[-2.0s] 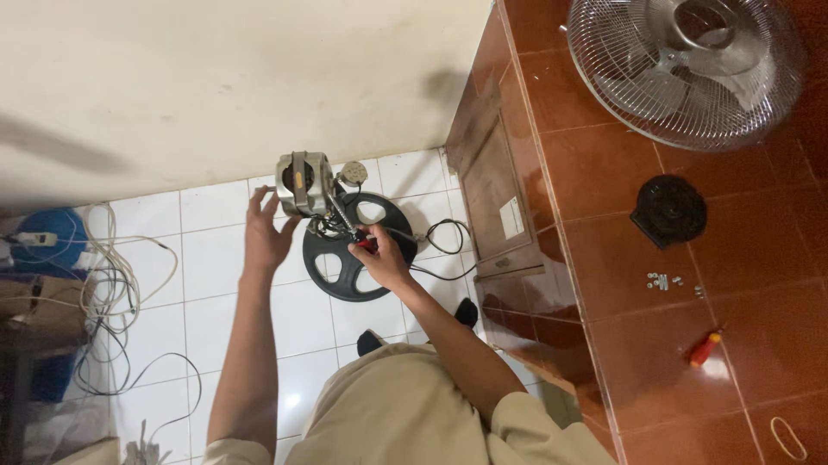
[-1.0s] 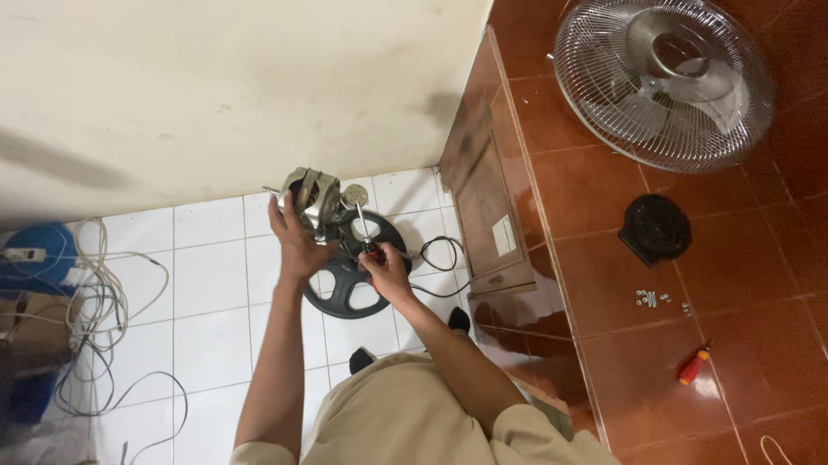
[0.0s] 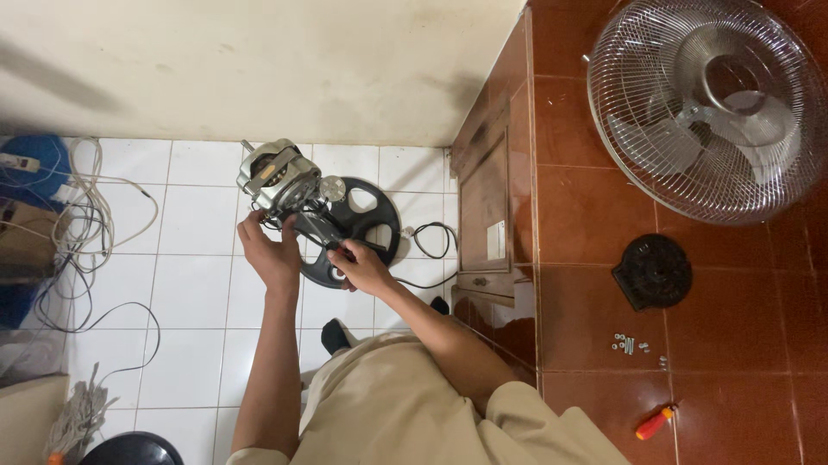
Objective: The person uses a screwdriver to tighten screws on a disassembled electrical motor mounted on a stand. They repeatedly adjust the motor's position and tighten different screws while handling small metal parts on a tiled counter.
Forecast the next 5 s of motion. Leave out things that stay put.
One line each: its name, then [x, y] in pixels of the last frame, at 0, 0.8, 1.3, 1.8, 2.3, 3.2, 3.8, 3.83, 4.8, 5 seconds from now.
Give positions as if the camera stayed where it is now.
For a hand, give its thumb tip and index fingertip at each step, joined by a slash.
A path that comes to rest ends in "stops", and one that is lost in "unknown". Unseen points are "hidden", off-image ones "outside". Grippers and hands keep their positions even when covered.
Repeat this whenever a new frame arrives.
red and black screwdriver: [336, 248] [328, 250] [328, 251] [326, 252] [330, 263] [333, 255] [333, 250] [332, 251] [327, 253] [328, 256]
right hand: [329, 253]/[334, 257] [326, 255]/[326, 260] [325, 257]/[326, 260] [323, 256]/[322, 258] [328, 250]/[321, 266] [336, 247]/[327, 257] [341, 242]/[325, 257] [339, 241]/[323, 257] [330, 243]/[318, 258] [321, 244]/[323, 257]

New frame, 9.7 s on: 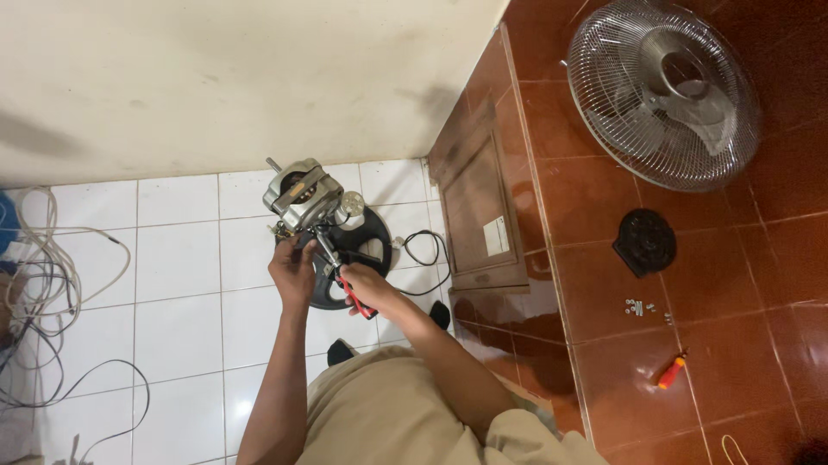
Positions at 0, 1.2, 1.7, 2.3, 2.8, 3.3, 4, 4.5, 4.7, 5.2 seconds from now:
red and black screwdriver: [345, 280] [348, 280] [349, 280] [347, 282] [348, 279] [347, 277] [352, 293] [358, 295] [356, 281] [359, 287]
left hand: [313, 242]/[306, 237] [310, 245]/[306, 239] [311, 246]/[304, 240] [318, 242]/[307, 238] [308, 247]/[304, 243] [304, 251]/[304, 249] [315, 247]/[312, 247] [320, 253]/[321, 253] [321, 254]/[322, 251] [318, 260]/[324, 257]
right hand: [343, 268]/[341, 281] [345, 252]/[344, 266] [340, 263]/[346, 269] [342, 269]/[345, 273] [342, 275]/[349, 275] [346, 279]/[356, 270] [332, 269]/[330, 268] [328, 263]/[329, 271] [327, 264]/[329, 263] [323, 267]/[326, 263]

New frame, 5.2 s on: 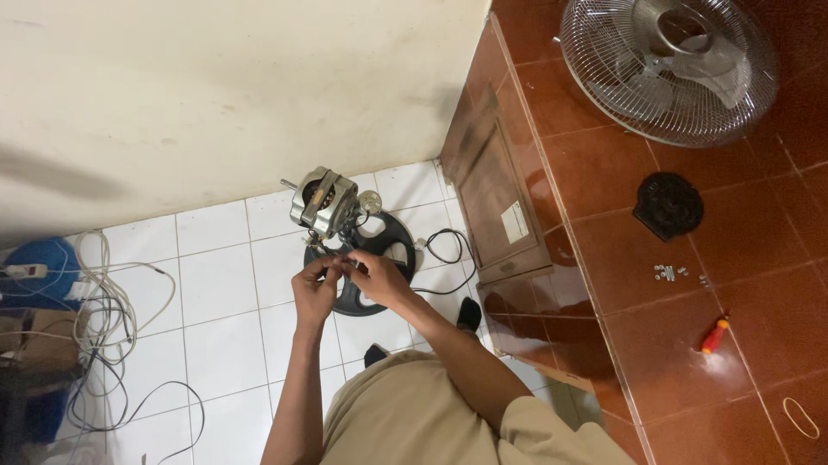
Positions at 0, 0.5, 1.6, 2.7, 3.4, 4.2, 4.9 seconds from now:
red and black screwdriver: [379, 283] [387, 286] [412, 321] [569, 365] [672, 412] [697, 422] [670, 393]
small metal screw: hidden hidden [380, 277] [574, 299] [732, 315] [745, 313] [734, 305]
left hand: [336, 262]/[342, 259] [336, 265]/[337, 260] [376, 283]/[382, 273] [559, 297]/[557, 294] [704, 312]/[705, 309] [716, 308]/[720, 306] [680, 351]/[676, 345]
right hand: [342, 268]/[345, 264] [344, 271]/[349, 269] [381, 279]/[378, 284] [572, 311]/[562, 310] [707, 358]/[693, 358] [726, 366]/[709, 366] [710, 354]/[695, 350]

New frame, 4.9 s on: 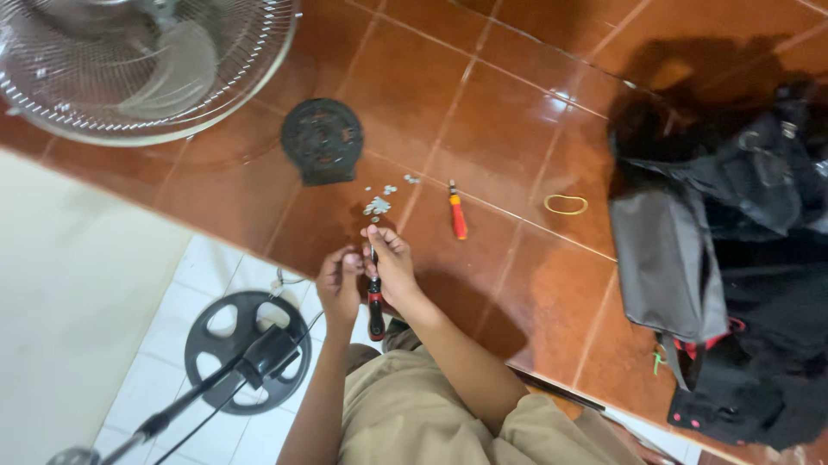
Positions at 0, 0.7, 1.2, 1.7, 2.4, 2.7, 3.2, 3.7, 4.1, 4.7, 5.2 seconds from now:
fan motor on stand with round black base: [239, 362] [239, 362] [239, 362] [239, 362] outside outside outside outside [74, 446] [63, 458] [70, 443]
red and black screwdriver: [375, 297] [237, 377] [150, 463] outside [154, 431] [160, 406] [172, 396] [155, 400] [146, 419] [150, 451] [131, 439]
left hand: [351, 258]/[353, 248] [221, 375]/[237, 365] outside outside outside outside [149, 410]/outside [156, 418]/[112, 456] outside outside outside
right hand: [374, 231]/[366, 238] [213, 357]/[219, 359] outside/[150, 464] outside [135, 449]/[153, 438] [139, 427]/[162, 418] [160, 413]/[178, 407] [136, 418]/[151, 411] [120, 436]/[134, 423] outside/[130, 446] [93, 446]/[107, 429]

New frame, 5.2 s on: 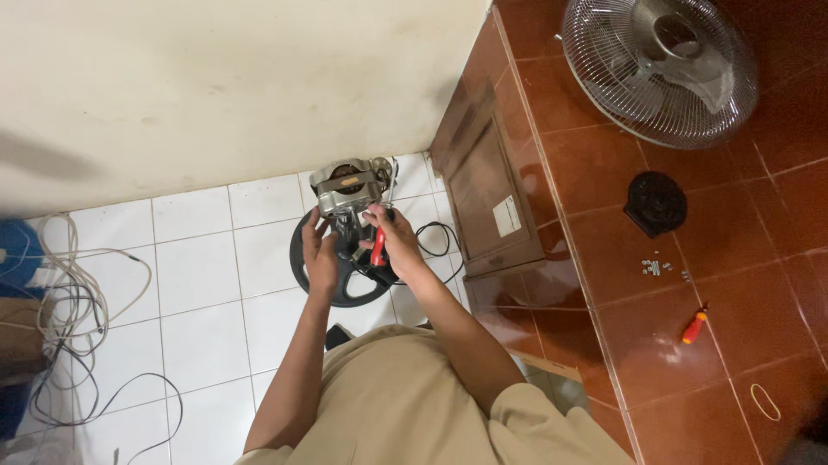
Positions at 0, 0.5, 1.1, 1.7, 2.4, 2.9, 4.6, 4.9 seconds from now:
fan motor on stand with round black base: [347, 189] [344, 190] [351, 202] [347, 208] [331, 212] [326, 221] [338, 225] [344, 229]
red and black screwdriver: [383, 230] [383, 221] [379, 249] [375, 274] [388, 272] [417, 265] [395, 285] [394, 293]
left hand: [331, 235]/[316, 208] [337, 253]/[318, 224] [346, 225]/[344, 215] [347, 225]/[348, 213] [345, 224]/[345, 212] [358, 224]/[351, 211] [351, 233]/[351, 222] [350, 247]/[351, 240]
right hand: [382, 210]/[372, 208] [379, 202]/[370, 199] [368, 241]/[370, 237] [363, 266]/[365, 269] [375, 271]/[379, 277] [409, 266]/[407, 269] [386, 287]/[388, 288] [385, 294]/[387, 294]

